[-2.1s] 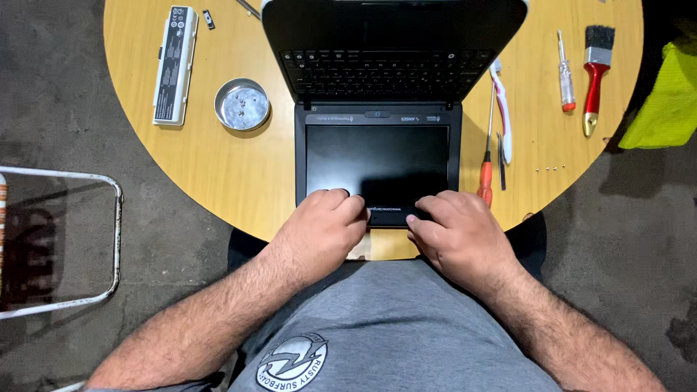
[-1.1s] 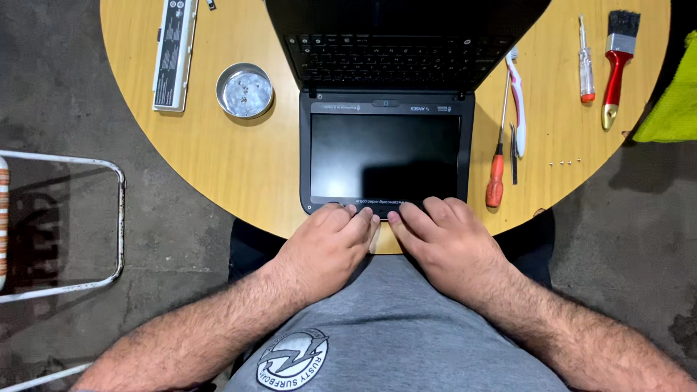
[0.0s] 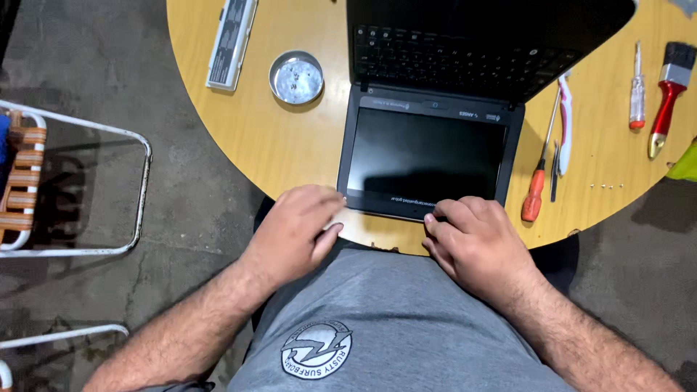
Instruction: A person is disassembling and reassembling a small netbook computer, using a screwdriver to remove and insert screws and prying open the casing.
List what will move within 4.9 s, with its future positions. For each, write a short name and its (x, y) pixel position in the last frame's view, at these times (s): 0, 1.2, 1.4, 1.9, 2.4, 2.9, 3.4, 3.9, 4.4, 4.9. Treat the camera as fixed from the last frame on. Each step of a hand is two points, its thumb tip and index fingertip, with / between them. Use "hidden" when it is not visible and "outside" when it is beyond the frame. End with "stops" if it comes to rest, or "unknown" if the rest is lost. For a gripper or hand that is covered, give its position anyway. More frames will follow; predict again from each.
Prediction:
left hand: (340, 224)/(346, 204) (360, 199)/(346, 159) (353, 190)/(344, 160) (367, 138)/(362, 100) (360, 136)/(366, 103) (370, 94)/(332, 51) outside outside (412, 125)/(413, 106) (411, 138)/(416, 109)
right hand: (428, 233)/(433, 226) (488, 230)/(520, 190) (488, 228)/(517, 189) (485, 204)/(505, 161) (495, 158)/(507, 117) (494, 156)/(505, 116) (484, 167)/(488, 124) (480, 157)/(477, 121) (449, 155)/(464, 115) (447, 153)/(462, 117)

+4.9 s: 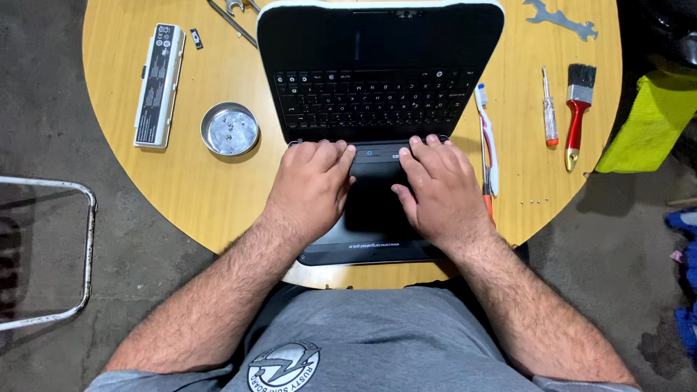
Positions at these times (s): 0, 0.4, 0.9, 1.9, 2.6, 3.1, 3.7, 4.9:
left hand: (355, 177)/(355, 148) (331, 181)/(326, 150) (336, 184)/(326, 149) (343, 191)/(336, 153) (347, 192)/(333, 152) (345, 189)/(337, 156) (346, 190)/(338, 156) (313, 265)/(318, 239)
right hand: (391, 186)/(401, 151) (393, 190)/(404, 150) (408, 193)/(428, 157) (401, 193)/(417, 145) (423, 187)/(437, 154) (436, 206)/(440, 180) (435, 214)/(440, 193) (423, 265)/(416, 249)

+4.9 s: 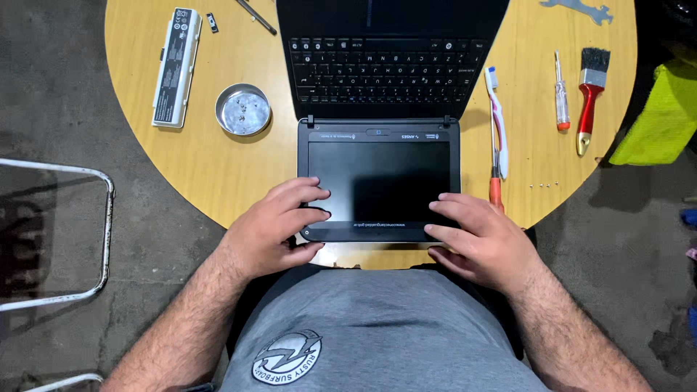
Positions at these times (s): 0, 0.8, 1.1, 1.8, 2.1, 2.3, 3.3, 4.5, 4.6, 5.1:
small black and white netbook: (379, 120) (381, 107) (379, 106) (379, 105) (376, 103) (376, 104) (377, 104) (379, 102) (379, 100) (387, 82)
left hand: (324, 243)/(330, 216) (317, 208)/(315, 203) (317, 204)/(317, 200) (301, 168)/(304, 170) (297, 154)/(298, 153) (302, 145)/(298, 150) (304, 119)/(301, 120) (301, 110)/(308, 107) (299, 108)/(306, 104) (318, 105)/(298, 100)
right hand: (431, 246)/(425, 229) (461, 205)/(453, 206) (465, 194)/(464, 198) (461, 146)/(465, 142) (452, 140)/(462, 144) (454, 137)/(464, 145) (451, 114)/(456, 118) (461, 109)/(452, 107) (454, 113)/(449, 108) (445, 108)/(454, 96)

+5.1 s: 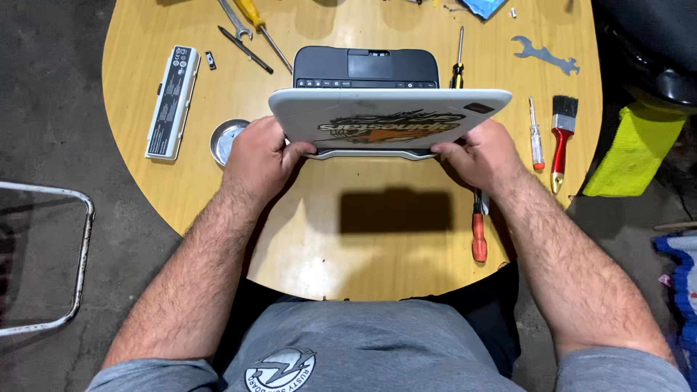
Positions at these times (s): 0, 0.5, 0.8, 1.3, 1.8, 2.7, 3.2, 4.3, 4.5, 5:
small black and white netbook: (379, 122) (380, 111) (379, 110) (379, 106) (377, 169) (376, 194) (376, 212) (367, 214) (368, 211) (359, 210)
left hand: (314, 143)/(294, 136) (306, 123)/(291, 114) (294, 80)/(284, 69) (315, 74)/(317, 61) (317, 249)/(313, 240) (301, 215)/(299, 225) (322, 285)/(329, 269) (337, 306)/(337, 340) (335, 309)/(332, 334) (332, 318)/(337, 352)
right hand: (433, 146)/(441, 136) (464, 131)/(470, 115) (493, 87)/(500, 82) (462, 84)/(470, 58) (452, 253)/(454, 246) (438, 307)/(449, 303) (461, 287)/(471, 302) (456, 287)/(468, 298) stops

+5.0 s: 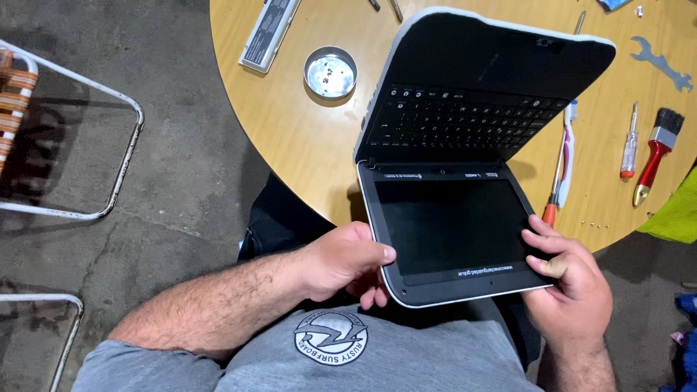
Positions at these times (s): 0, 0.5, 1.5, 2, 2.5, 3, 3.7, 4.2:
small black and white netbook: (446, 161) (447, 160) (437, 171) (438, 170) (431, 176) (425, 188) (439, 190) (434, 195)
left hand: (395, 256)/(394, 289) (389, 271)/(380, 296) (299, 205)/(300, 232) (300, 209)/(303, 235) (306, 212)/(309, 235) (320, 204)/(315, 205) (364, 184)/(403, 181) (356, 199)/(396, 197)
right hand: (522, 260)/(532, 270) (521, 256)/(528, 267) (510, 240)/(509, 236) (511, 235)/(515, 232) (507, 227)/(504, 222) (484, 233)/(468, 207) (494, 224)/(469, 211) (475, 284)/(456, 216)

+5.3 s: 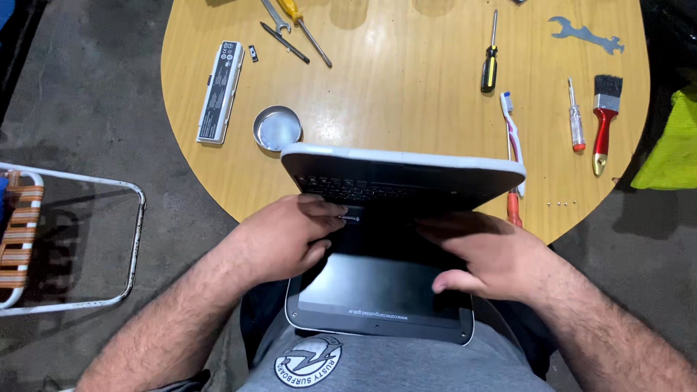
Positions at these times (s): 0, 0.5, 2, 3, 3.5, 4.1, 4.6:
small black and white netbook: (387, 226) (384, 224) (384, 195) (388, 189) (386, 204) (379, 204) (377, 202)
left hand: (329, 242)/(343, 226) (306, 240)/(332, 233) (296, 223)/(293, 232) (299, 223)/(304, 210) (300, 227)/(303, 227) (304, 220)/(300, 224) (314, 207)/(313, 207)
right hand: (422, 287)/(424, 238) (481, 187)/(473, 176) (468, 237)/(468, 230) (472, 250)/(467, 232) (471, 265)/(469, 258) (449, 233)/(452, 239) (436, 213)/(431, 211)

